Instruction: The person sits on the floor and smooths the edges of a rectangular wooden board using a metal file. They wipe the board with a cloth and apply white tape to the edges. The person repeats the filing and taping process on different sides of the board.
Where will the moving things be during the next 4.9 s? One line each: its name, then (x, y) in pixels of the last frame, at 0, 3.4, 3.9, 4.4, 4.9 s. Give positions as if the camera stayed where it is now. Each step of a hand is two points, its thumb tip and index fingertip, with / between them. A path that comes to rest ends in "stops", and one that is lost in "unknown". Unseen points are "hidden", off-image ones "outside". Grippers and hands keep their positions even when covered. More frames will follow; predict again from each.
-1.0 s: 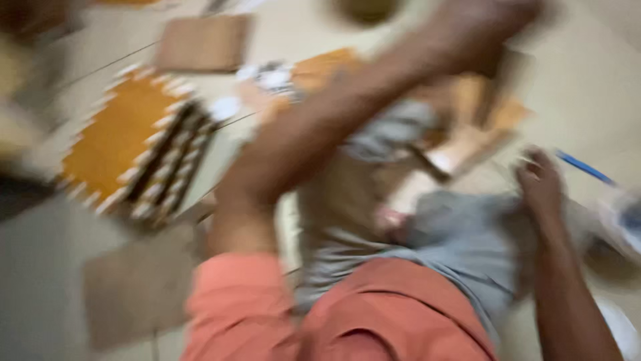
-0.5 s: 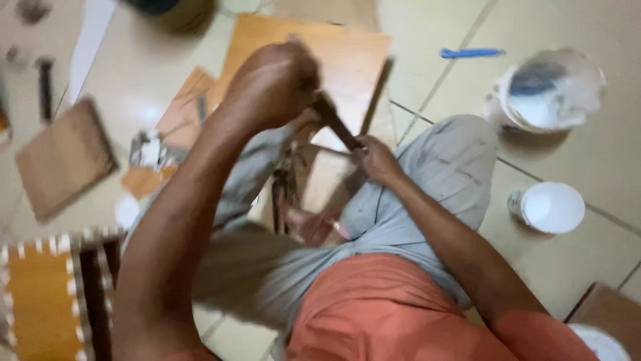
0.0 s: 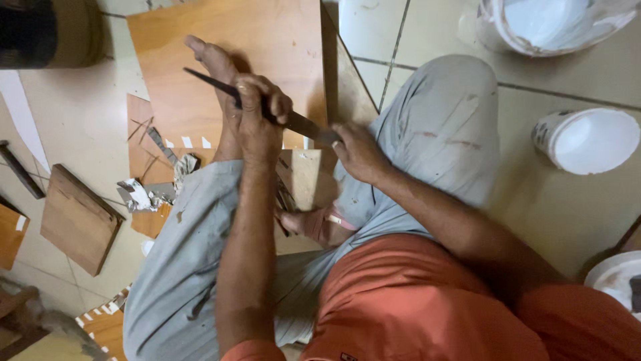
long flat metal file: (285, 116) (313, 41) (301, 17) (322, 16) (273, 28)
right hand: (334, 143)/(334, 125) (310, 123)/(333, 79) (311, 119)/(331, 73) (308, 104)/(335, 54) (314, 105)/(331, 64)

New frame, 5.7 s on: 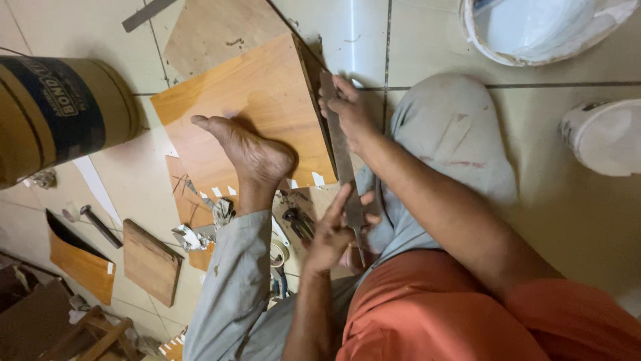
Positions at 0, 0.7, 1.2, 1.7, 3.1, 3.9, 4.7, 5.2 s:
long flat metal file: (342, 160) (298, 100) (318, 110) (322, 110) (330, 151) (338, 153) (346, 181) (324, 204)
left hand: (353, 231)/(346, 183) (308, 169)/(291, 136) (330, 162)/(314, 129) (332, 168)/(317, 135) (335, 200)/(323, 174) (351, 202)/(339, 175) (359, 216)/(359, 190) outside
right hand: (328, 103)/(327, 77) (296, 55)/(301, 27) (315, 54)/(314, 27) (322, 59)/(321, 35) (328, 102)/(326, 73) (334, 107)/(331, 79) (340, 106)/(322, 79) (348, 96)/(343, 90)

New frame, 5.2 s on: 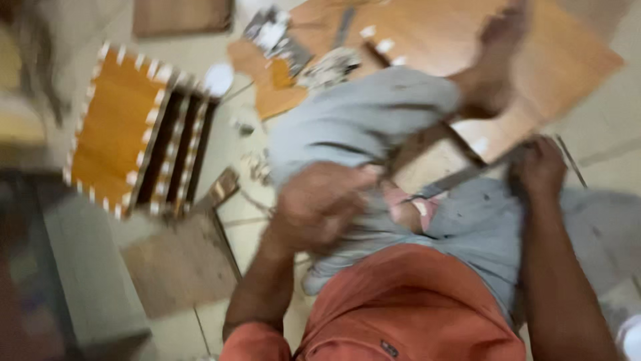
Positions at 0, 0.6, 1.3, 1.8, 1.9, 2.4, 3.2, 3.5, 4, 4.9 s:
long flat metal file: (466, 174) (548, 168) stops
crumpled off-white cloth: (329, 68) (329, 68) (333, 72) (310, 79) (287, 72) (488, 188) (487, 230) (480, 164) (467, 213) (470, 226)
left hand: (353, 200)/(361, 178) (283, 170)/(263, 155) (333, 116)/(323, 107) (306, 70)/(291, 71) (291, 36)/(273, 31) (492, 204)/(508, 187) (498, 214)/(522, 201) (499, 212)/(520, 196) (486, 200)/(483, 189) (501, 221)/(493, 210)
right hand: (529, 149)/(527, 142) (551, 150)/(544, 149) (538, 156)/(537, 149) (511, 210)/(538, 169) (511, 214)/(538, 167) (504, 221)/(548, 173) (495, 222)/(514, 177) (491, 218)/(510, 176) (485, 229)/(503, 180) (472, 228)/(502, 180)

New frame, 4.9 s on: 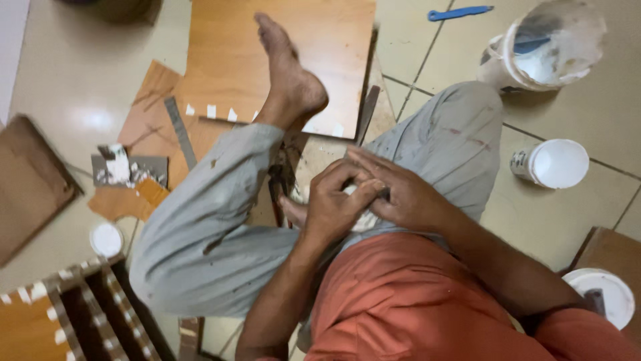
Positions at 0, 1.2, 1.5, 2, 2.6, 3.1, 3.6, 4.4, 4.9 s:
crumpled off-white cloth: (361, 206) (382, 30) (379, 89) (377, 30) (415, 11) (380, 57) (351, 156) (358, 150) (448, 38)
left hand: (376, 184)/(366, 179) (334, 127)/(334, 118) (333, 128)/(336, 117) (331, 131)/(335, 119) (331, 131)/(334, 118) (331, 131)/(335, 119) (333, 131)/(336, 115) (335, 122)/(337, 108) (342, 134)/(340, 125)
right hand: (369, 201)/(354, 153) (365, 33)/(372, 22) (369, 108)/(359, 95) (363, 31)/(365, 18) (422, 3)/outside (358, 74)/(362, 69) (351, 181)/(346, 176) (362, 171)/(351, 163) (458, 28)/(466, 9)

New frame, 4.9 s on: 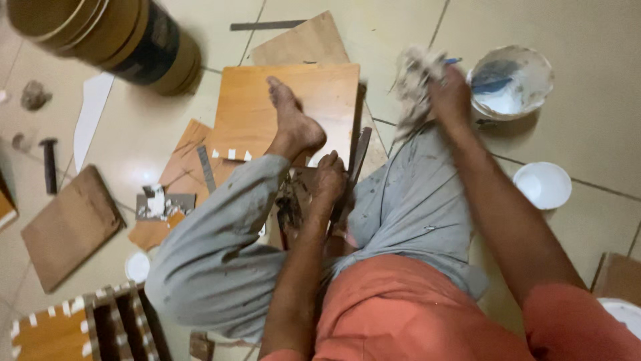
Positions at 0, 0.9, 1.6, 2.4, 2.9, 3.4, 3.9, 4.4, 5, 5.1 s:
orange laminated wooden board: (286, 113) (287, 115) (289, 118) (278, 116) (338, 107) (361, 99) (360, 102) (319, 123) (310, 139) (309, 146)
crumpled off-white cloth: (418, 88) (415, 52) stops
left hand: (345, 172)/(343, 164) (342, 174)/(342, 162) (324, 177)/(320, 176) (284, 164)/(281, 163) (317, 164)/(318, 146) (331, 142)/(335, 127) (335, 172)/(342, 160) (273, 181)/(280, 168) (355, 210)/(349, 198) (354, 211)/(346, 198)
right hand: (431, 81)/(437, 66) (390, 122)/(396, 103) (350, 102)/(352, 103) (332, 100)/(341, 99) (412, 146)/(421, 149) (431, 127)/(439, 130) (437, 127)/(432, 125) (375, 168)/(372, 170) (386, 165)/(382, 169) (387, 163)/(382, 168)

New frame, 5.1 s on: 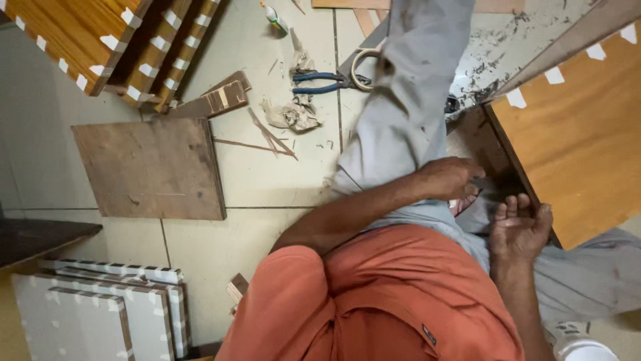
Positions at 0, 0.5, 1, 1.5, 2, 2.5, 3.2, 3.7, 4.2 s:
orange laminated wooden board: (591, 125) (597, 122) (624, 115) (640, 142) stops
roll of white masking tape: (367, 69) (367, 69) (367, 69) (367, 69) (354, 59) (483, 168) (471, 169) (468, 168) (468, 174)
left hand: (475, 194)/(483, 175) (403, 111)/(403, 107) (373, 106)/(373, 104) (358, 104)/(355, 98) (355, 72)/(348, 68) (453, 196)/(456, 184) (427, 168)/(430, 178) (424, 171)/(459, 162) (448, 178)/(458, 181)
right hand: (550, 208)/(538, 201) (549, 211)/(535, 202) (551, 216)/(535, 206) (504, 210)/(503, 201) (467, 205)/(470, 196) (504, 169)/(504, 149) (500, 177)/(476, 167) (491, 182)/(489, 193) (491, 177)/(487, 182)

